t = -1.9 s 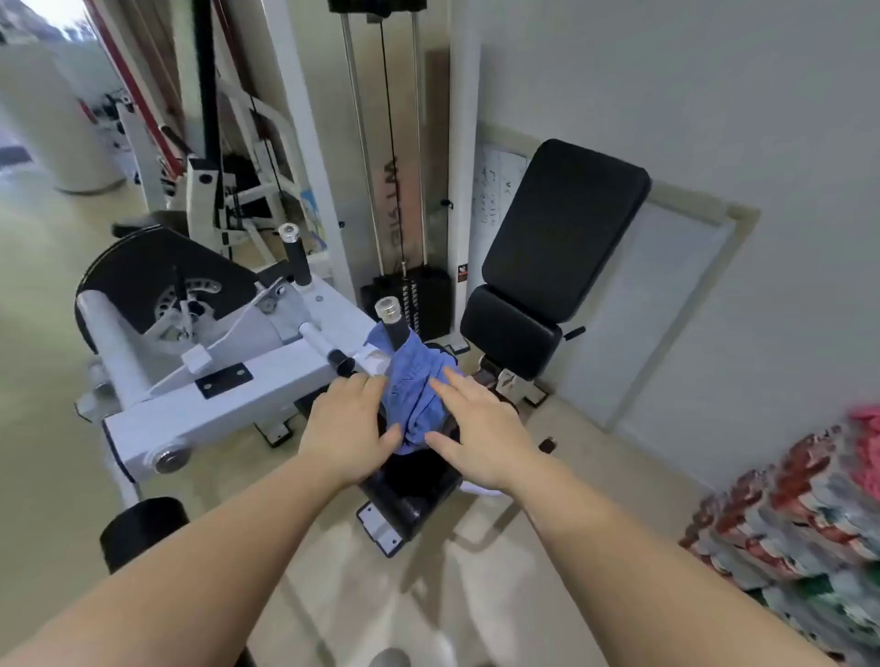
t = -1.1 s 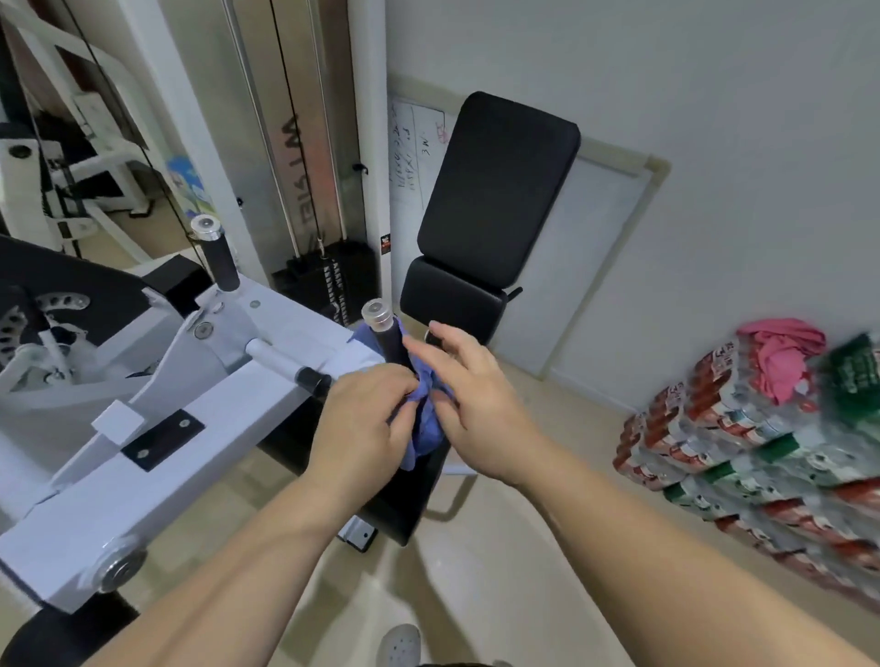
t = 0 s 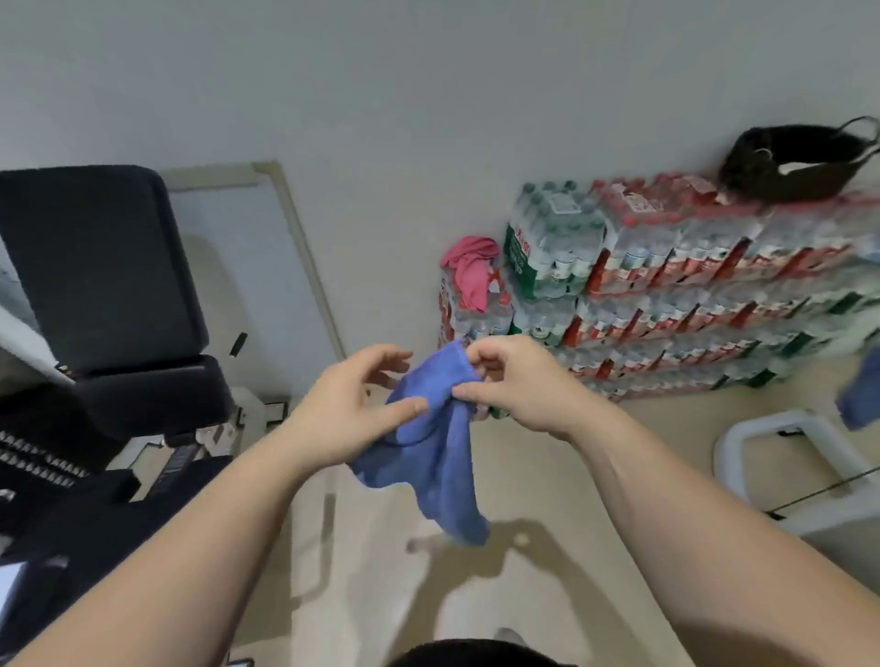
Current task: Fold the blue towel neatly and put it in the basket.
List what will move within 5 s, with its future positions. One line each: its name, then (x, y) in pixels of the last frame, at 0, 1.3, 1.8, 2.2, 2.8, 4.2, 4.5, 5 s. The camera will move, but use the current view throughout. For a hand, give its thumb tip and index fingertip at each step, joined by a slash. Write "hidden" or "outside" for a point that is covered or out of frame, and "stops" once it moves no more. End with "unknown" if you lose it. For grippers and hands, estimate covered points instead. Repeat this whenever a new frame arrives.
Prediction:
blue towel: (435, 440) (621, 247) (629, 217) (603, 185) (602, 214) (633, 200) (642, 187) (639, 202)
left hand: (425, 407)/(417, 363) (567, 195)/(562, 201) (568, 195)/(569, 200) (539, 142)/(538, 146) (594, 201)/(575, 190) (643, 169)/(637, 174) (677, 157)/(668, 159) (664, 147)/(663, 155)
right hand: (460, 390)/(466, 384) (698, 239)/(689, 241) (685, 188)/(685, 191) (640, 140)/(641, 140) (669, 194)/(676, 189) (676, 194)/(687, 194) (680, 149)/(682, 154) (699, 185)/(695, 183)

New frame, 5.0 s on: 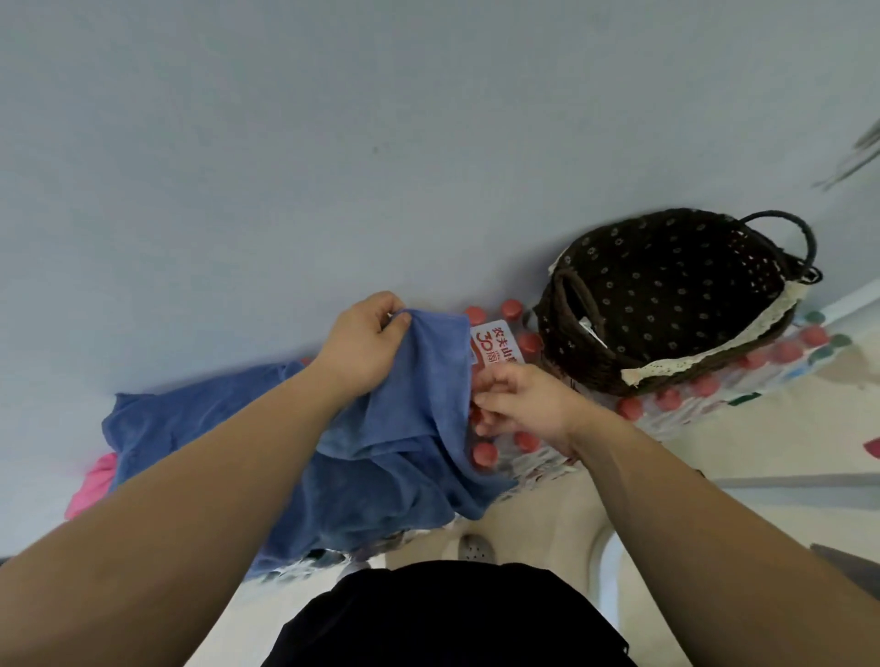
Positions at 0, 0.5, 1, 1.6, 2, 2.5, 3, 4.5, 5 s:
blue towel: (344, 474) (354, 460) (387, 450) (323, 397) (332, 417) (341, 433) (431, 392) (216, 456) (252, 464)
left hand: (402, 313)/(402, 329) (441, 307)/(444, 321) (470, 243)/(461, 254) (496, 392)/(495, 348) (509, 429)/(480, 355) (495, 446)/(472, 375) (265, 494)/(217, 461) outside (122, 616)/(120, 515)
right hand: (477, 402)/(470, 396) (471, 357)/(468, 366) (530, 368)/(513, 372) (550, 378)/(537, 365) (526, 432)/(547, 386) (569, 429)/(576, 409) (333, 471)/(314, 414) outside (95, 447)/(105, 393)

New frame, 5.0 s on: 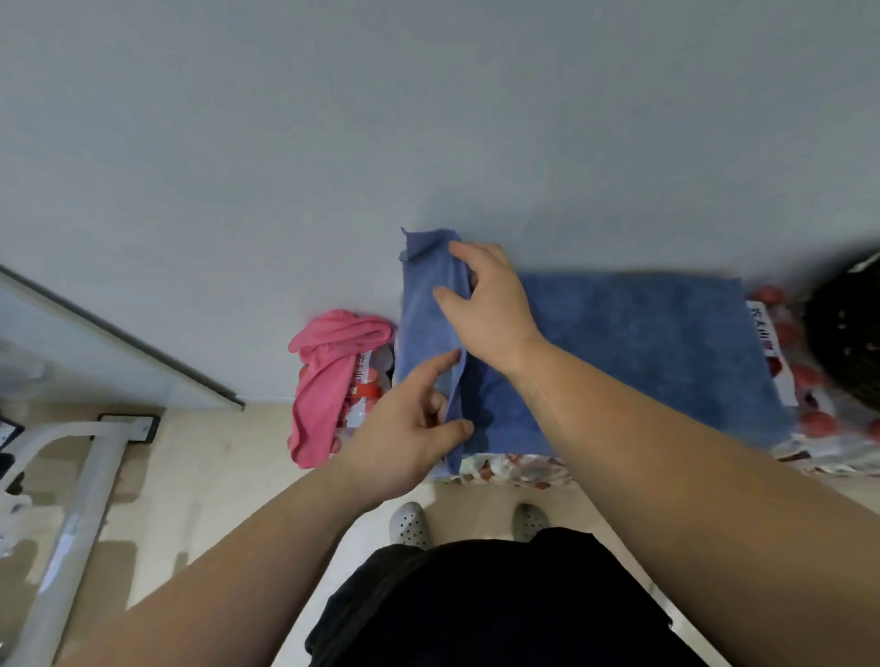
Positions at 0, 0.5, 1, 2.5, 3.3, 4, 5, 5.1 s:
blue towel: (591, 344) (602, 354) (676, 352) (673, 375) (665, 396) (676, 436) (519, 578) (527, 583)
left hand: (470, 423)/(462, 348) (668, 441)/(666, 402) (760, 453)/(764, 400) (671, 403)/(619, 345) (597, 338)/(585, 320) (570, 401)/(574, 402) (397, 489)/(389, 484) (399, 496)/(383, 497)
right hand: (443, 287)/(452, 247) (667, 353)/(659, 305) (736, 336)/(728, 275) (693, 384)/(691, 330) (715, 316)/(705, 312) (751, 381)/(739, 376) (702, 568)/(705, 570) (704, 566)/(702, 561)

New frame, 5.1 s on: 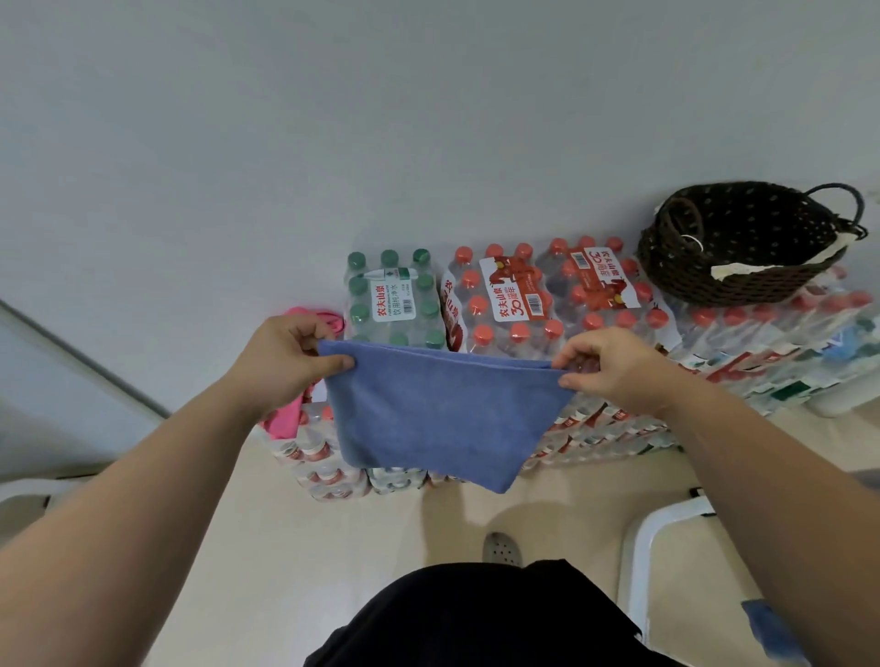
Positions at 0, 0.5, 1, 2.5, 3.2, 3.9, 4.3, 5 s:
blue towel: (443, 410) (451, 401) (457, 338) (460, 287) (450, 296) (446, 303) (426, 302) (425, 302)
left hand: (345, 362)/(332, 359) (346, 358)/(347, 343) (361, 296)/(362, 299) (369, 295)/(377, 288) (407, 304)/(398, 300) (425, 309)/(399, 278) (401, 309)/(378, 286) (387, 313)/(374, 267)
right hand: (561, 380)/(557, 375) (568, 373)/(558, 347) (547, 287)/(547, 288) (542, 289)/(543, 284) (482, 283)/(483, 280) (470, 297)/(484, 260) (419, 306)/(438, 271) (417, 310)/(439, 272)

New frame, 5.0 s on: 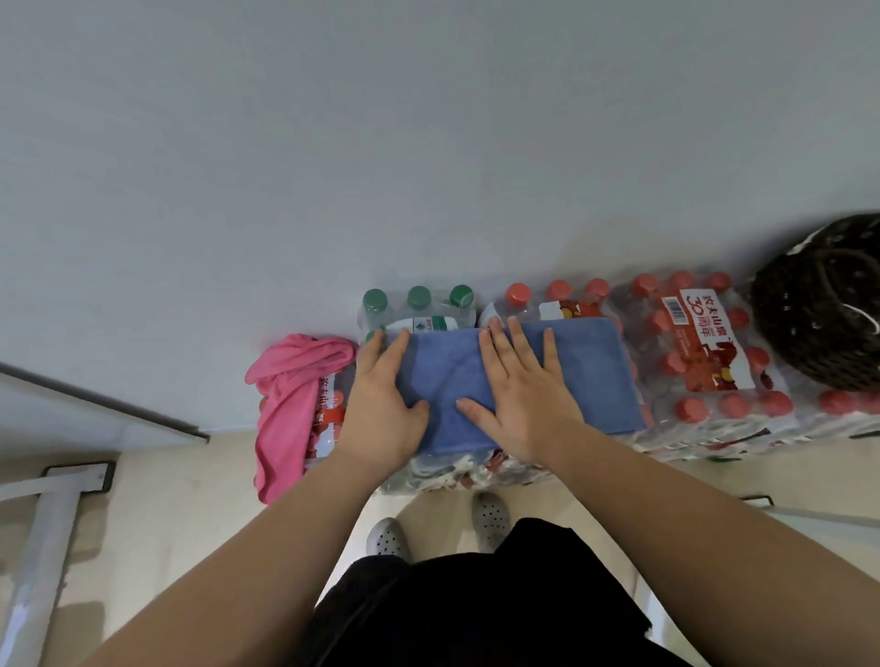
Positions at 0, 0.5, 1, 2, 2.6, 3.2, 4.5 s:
blue towel: (470, 382) (564, 376) (588, 340) (599, 359) (566, 373) (564, 341) (611, 356)
left hand: (420, 401)/(401, 330) (531, 353)/(545, 256) (636, 365)/(658, 317) (608, 368)/(565, 314) (557, 383)/(507, 340) (545, 336)/(528, 320) (625, 374)/(594, 336)
right hand: (459, 395)/(488, 329) (573, 369)/(577, 311) (652, 358)/(631, 325) (618, 383)/(599, 327) (578, 405)/(553, 330) (611, 457)/(563, 383) (612, 325)/(591, 303)

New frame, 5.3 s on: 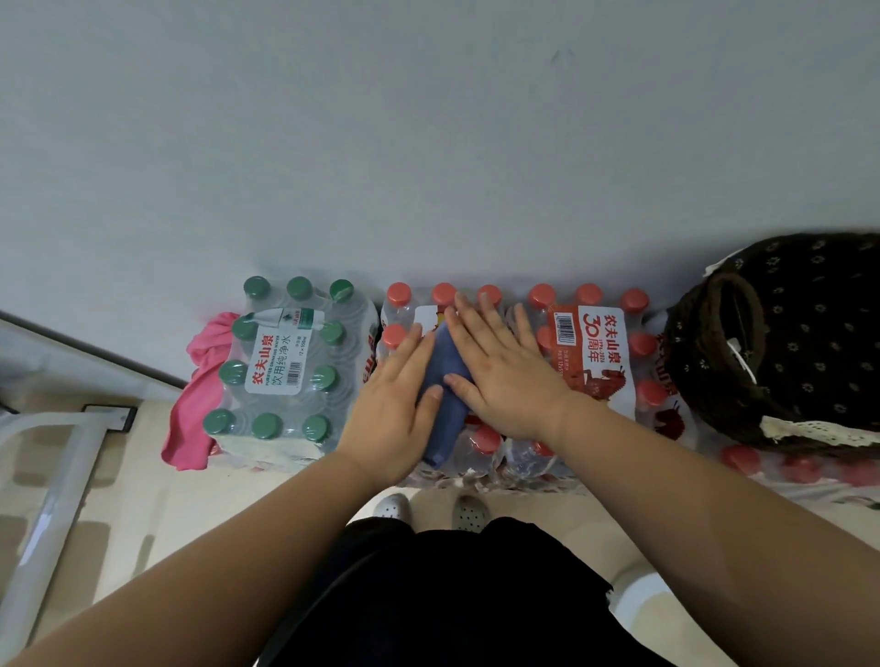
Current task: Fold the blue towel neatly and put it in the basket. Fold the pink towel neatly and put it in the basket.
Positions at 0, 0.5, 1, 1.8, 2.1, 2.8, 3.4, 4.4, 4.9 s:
blue towel: (444, 382) (432, 384) (483, 313) (871, 337) (770, 345) (745, 348) (813, 365) hidden hidden
left hand: (440, 384)/(429, 332) (447, 400)/(425, 373) (509, 341)/(487, 237) (780, 369)/(780, 291) (762, 368)/(758, 288) (738, 363)/(733, 281) (758, 343)/(760, 253) (173, 435)/(168, 383) (120, 418)/(111, 377)
right hand: (445, 373)/(451, 308) (444, 382)/(455, 312) (496, 320)/(547, 244) (867, 299)/(866, 245) (749, 334)/(754, 275) (722, 362)/(715, 297) (814, 269)/(774, 244) (217, 426)/(240, 366) (147, 406)/(160, 363)

